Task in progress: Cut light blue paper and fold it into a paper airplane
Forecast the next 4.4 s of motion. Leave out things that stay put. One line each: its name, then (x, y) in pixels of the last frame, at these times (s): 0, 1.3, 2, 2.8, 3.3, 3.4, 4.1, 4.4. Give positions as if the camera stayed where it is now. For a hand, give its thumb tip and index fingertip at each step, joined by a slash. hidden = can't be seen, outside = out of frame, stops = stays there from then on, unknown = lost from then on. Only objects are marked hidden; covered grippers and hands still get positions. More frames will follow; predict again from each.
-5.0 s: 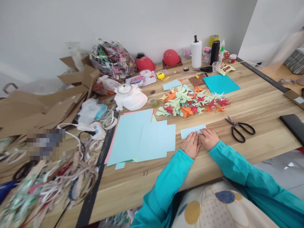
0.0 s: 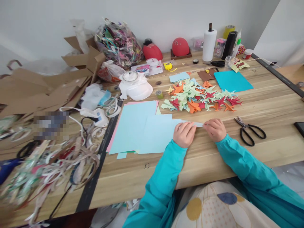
small light blue folding paper: (197, 125) (192, 124) (199, 128) (197, 131) (200, 135) (200, 136) (203, 137) (204, 137)
left hand: (193, 131)/(196, 127) (194, 126)/(196, 133) (199, 131)/(197, 137) (201, 132)/(199, 127) (196, 137)/(199, 131) (195, 137)/(198, 126) (192, 128)/(194, 125) (194, 126)/(195, 126)
right hand: (205, 127)/(203, 127) (205, 131)/(203, 131) (205, 127)/(204, 128) (201, 135)/(201, 134) (204, 131)/(204, 128) (203, 131)/(203, 128) (203, 126)/(204, 127) (203, 126)/(204, 125)

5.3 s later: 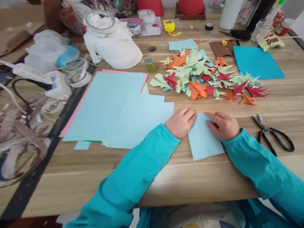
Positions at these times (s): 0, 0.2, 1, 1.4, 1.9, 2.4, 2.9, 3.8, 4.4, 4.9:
left hand: (195, 120)/(195, 116) (195, 120)/(195, 116) (196, 119)/(195, 116) (196, 119)/(195, 116) (196, 119)/(195, 117) (195, 119)/(199, 114) (195, 119)/(198, 114) (201, 126)/(199, 117) (201, 126)/(199, 117) (201, 123)/(203, 118)
right hand: (208, 121)/(205, 113) (208, 121)/(204, 115) (208, 125)/(200, 123) (208, 126)/(200, 123) (207, 127)/(199, 124) (207, 126)/(199, 124) (207, 126)/(199, 124) (206, 126)/(200, 123) (206, 130)/(212, 133) (202, 128)/(203, 119)

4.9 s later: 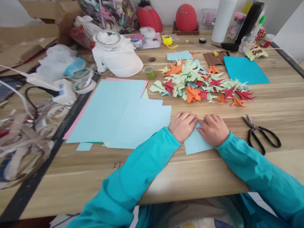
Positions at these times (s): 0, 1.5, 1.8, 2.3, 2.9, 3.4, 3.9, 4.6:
small light blue folding paper: (197, 137) (197, 137) (197, 136) (194, 135) (195, 131) (198, 134) stops
left hand: (196, 123)/(198, 119) (197, 126)/(194, 116) (197, 126)/(194, 115) (191, 119)/(189, 108) (191, 120)/(192, 112) (195, 126)/(200, 122) (194, 125)/(201, 124) (193, 126)/(198, 124)
right hand: (197, 128)/(198, 120) (199, 128)/(205, 130) (201, 126)/(207, 131) (198, 126)/(195, 121) (202, 125)/(196, 120) (202, 123)/(197, 121) (204, 122)/(198, 113) (204, 122)/(197, 113)

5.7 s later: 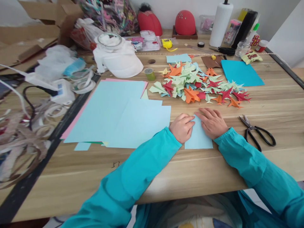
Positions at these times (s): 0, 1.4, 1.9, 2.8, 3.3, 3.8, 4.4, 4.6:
small light blue folding paper: (198, 134) (198, 133) (198, 134) (198, 133) (198, 133) (200, 143) (202, 145) (202, 146)
left hand: (192, 125)/(196, 125) (192, 126)/(195, 124) (192, 126)/(197, 121) (187, 132)/(190, 129) (193, 121)/(193, 113) (201, 121)/(198, 122) (202, 122)/(198, 123) (203, 123)/(196, 125)

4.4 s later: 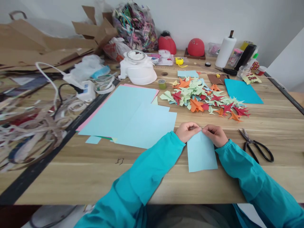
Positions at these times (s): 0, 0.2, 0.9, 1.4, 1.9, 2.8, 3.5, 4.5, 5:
right hand: (202, 130)/(203, 135) (201, 132)/(202, 136) (201, 131)/(202, 135) (201, 131)/(202, 134) (200, 135)/(202, 137) (201, 131)/(203, 133) (207, 125)/(208, 128) (202, 134)/(204, 133) (207, 128)/(208, 128)

